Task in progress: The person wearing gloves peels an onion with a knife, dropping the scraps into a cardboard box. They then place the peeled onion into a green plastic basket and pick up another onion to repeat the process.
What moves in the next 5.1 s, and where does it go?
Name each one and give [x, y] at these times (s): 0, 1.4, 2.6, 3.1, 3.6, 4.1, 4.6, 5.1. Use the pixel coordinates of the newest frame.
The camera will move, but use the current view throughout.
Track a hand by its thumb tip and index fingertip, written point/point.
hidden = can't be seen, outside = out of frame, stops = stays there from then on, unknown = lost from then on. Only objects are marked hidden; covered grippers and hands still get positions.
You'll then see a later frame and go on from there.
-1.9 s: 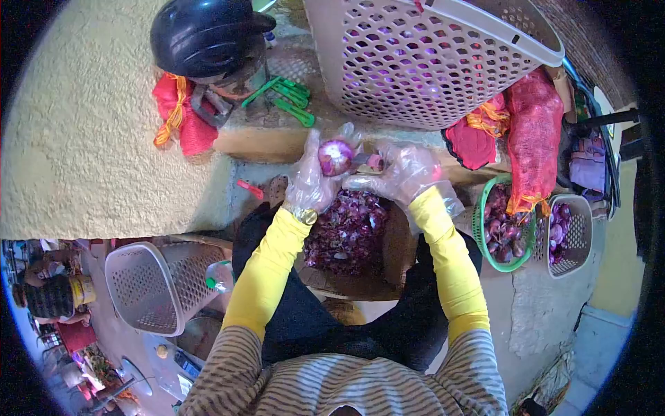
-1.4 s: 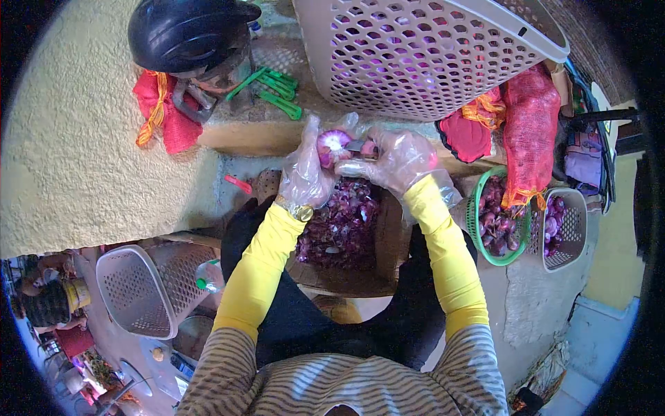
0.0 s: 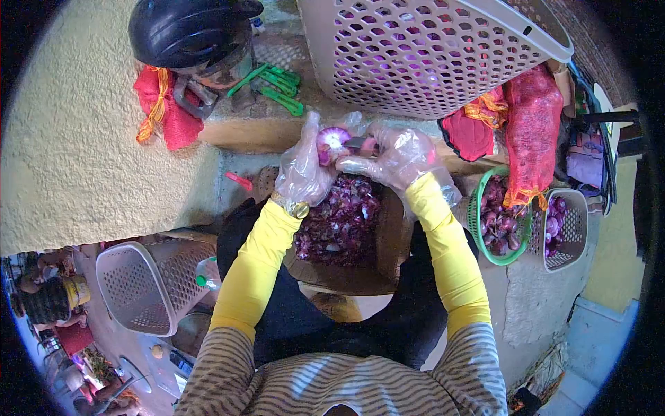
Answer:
red onion: [334, 145] [336, 145] [342, 141] [319, 134] [314, 130] stops
small knife with pink handle: [364, 145] [365, 145] [373, 140] [351, 136] [335, 146] stops
left hand: [338, 147]/[329, 115] [310, 118]/[345, 123] [323, 113]/[353, 123] [282, 105]/[325, 101] [276, 103]/[317, 109] [279, 104]/[316, 111] [278, 103]/[315, 111] [279, 104]/[320, 113]
right hand: [340, 165]/[363, 144] [344, 165]/[370, 151] [353, 163]/[378, 144] [358, 147]/[360, 148] [337, 162]/[333, 144] [336, 154]/[326, 129] [337, 152]/[326, 124] [336, 156]/[328, 136]

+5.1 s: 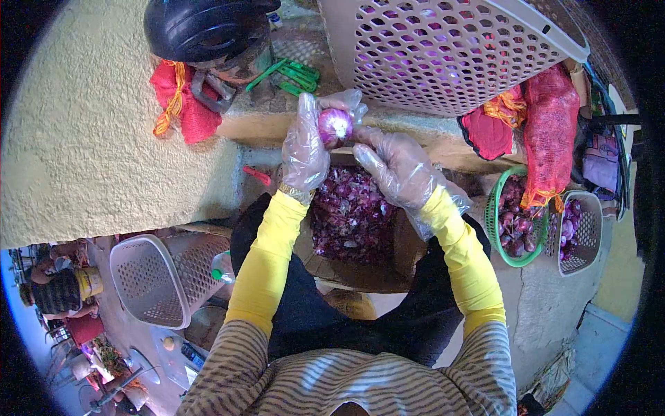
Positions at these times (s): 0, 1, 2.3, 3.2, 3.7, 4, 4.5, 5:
red onion: [335, 127] [329, 125] [351, 126] [348, 125] [353, 128] stops
small knife with pink handle: [353, 139] [375, 133] [382, 133] [380, 139] [383, 133] [383, 133] [382, 133] [380, 138]
left hand: [301, 98]/[342, 108] [300, 95]/[340, 93] [331, 100]/[357, 98] [323, 97]/[356, 95] [333, 96]/[366, 95] stops
right hand: [359, 152]/[350, 131] [383, 138]/[379, 151] [359, 147]/[380, 134] [356, 153]/[376, 142] [358, 152]/[376, 122] [357, 150]/[378, 127] [359, 146]/[373, 120] [361, 145]/[378, 140]

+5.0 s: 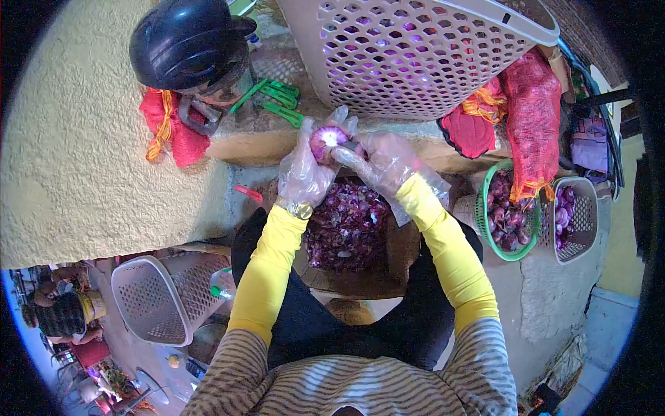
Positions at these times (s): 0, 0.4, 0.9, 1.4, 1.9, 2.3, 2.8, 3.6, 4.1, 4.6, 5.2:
left hand: [307, 119]/[341, 111] [306, 118]/[344, 114] [306, 117]/[346, 118] [303, 117]/[340, 113] [306, 118]/[343, 117] [306, 119]/[345, 118] [299, 117]/[341, 116] [292, 119]/[329, 112] stops
right hand: [337, 158]/[355, 151] [333, 169]/[347, 136] [333, 162]/[346, 132] [333, 169]/[355, 155] [332, 171]/[347, 128] [331, 165]/[352, 145] [334, 155]/[339, 155] [327, 168]/[351, 151] [324, 162]/[343, 144] [327, 157]/[336, 152] [324, 168]/[346, 145]

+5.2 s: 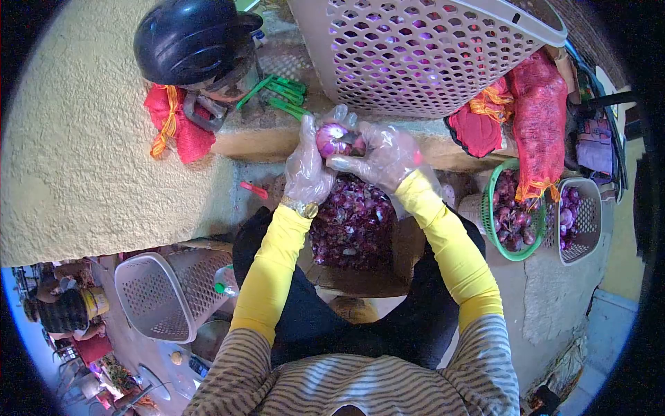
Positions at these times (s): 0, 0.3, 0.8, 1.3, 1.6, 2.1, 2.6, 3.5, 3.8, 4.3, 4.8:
red onion: [334, 141] [333, 141] [331, 140] [332, 141] [331, 141] [326, 140] [330, 153] [340, 157] stops
small knife with pink handle: [356, 141] [354, 143] [352, 148] [355, 143] [353, 146] [361, 162] [359, 158] [358, 159] [363, 158] stops
left hand: [302, 116]/[341, 111] [301, 116]/[340, 109] [301, 116]/[340, 110] [300, 117]/[340, 111] [299, 116]/[339, 110] [296, 116]/[331, 113] [311, 117]/[344, 135] [326, 121]/[352, 147] [330, 121]/[356, 146] [330, 120]/[355, 143] [326, 117]/[354, 143]
right hand: [332, 165]/[355, 142] [331, 164]/[352, 141] [330, 163]/[351, 148] [331, 164]/[357, 149] [331, 158]/[350, 149] [344, 180]/[355, 152] [344, 191]/[350, 152] [340, 174]/[348, 149] [344, 179]/[355, 152] [343, 173]/[355, 151] [346, 173]/[349, 137]

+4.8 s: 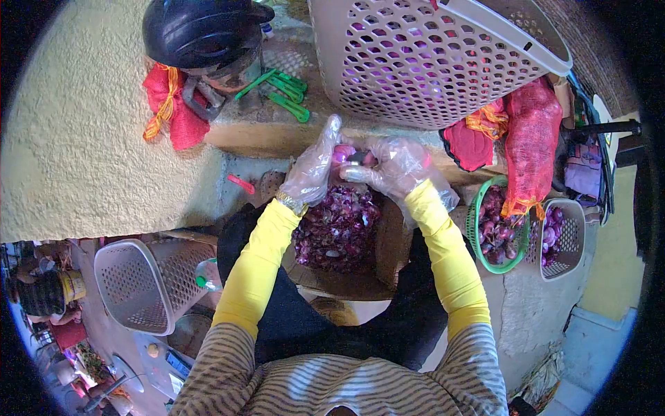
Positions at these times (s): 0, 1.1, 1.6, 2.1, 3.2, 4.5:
red onion: [344, 157] [344, 155] [343, 155] [345, 155] [342, 157] [326, 136]
small knife with pink handle: [365, 159] [360, 161] [363, 160] [365, 159] [361, 165] [352, 145]
left hand: [329, 117]/[353, 145] [330, 121]/[350, 148] [329, 117]/[355, 144] [330, 118]/[355, 144] [331, 118]/[361, 147] [289, 112]/[324, 113]
right hand: [345, 175]/[350, 140] [342, 172]/[347, 144] [345, 178]/[353, 141] [345, 178]/[351, 138] [344, 176]/[347, 147] [324, 164]/[345, 143]

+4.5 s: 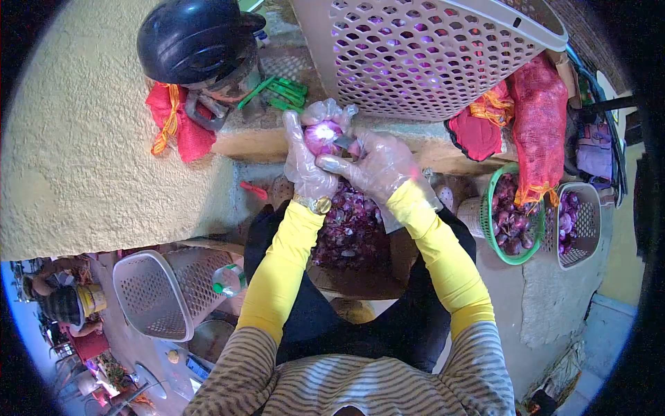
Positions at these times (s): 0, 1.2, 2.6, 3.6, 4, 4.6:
left hand: [284, 117]/[319, 116] [277, 118]/[312, 113] [282, 117]/[319, 120] [285, 116]/[335, 113] stops
right hand: [322, 166]/[344, 143] [323, 167]/[349, 145] [330, 164]/[355, 143] [333, 156]/[359, 151] [332, 163]/[358, 154] [332, 166]/[354, 143]

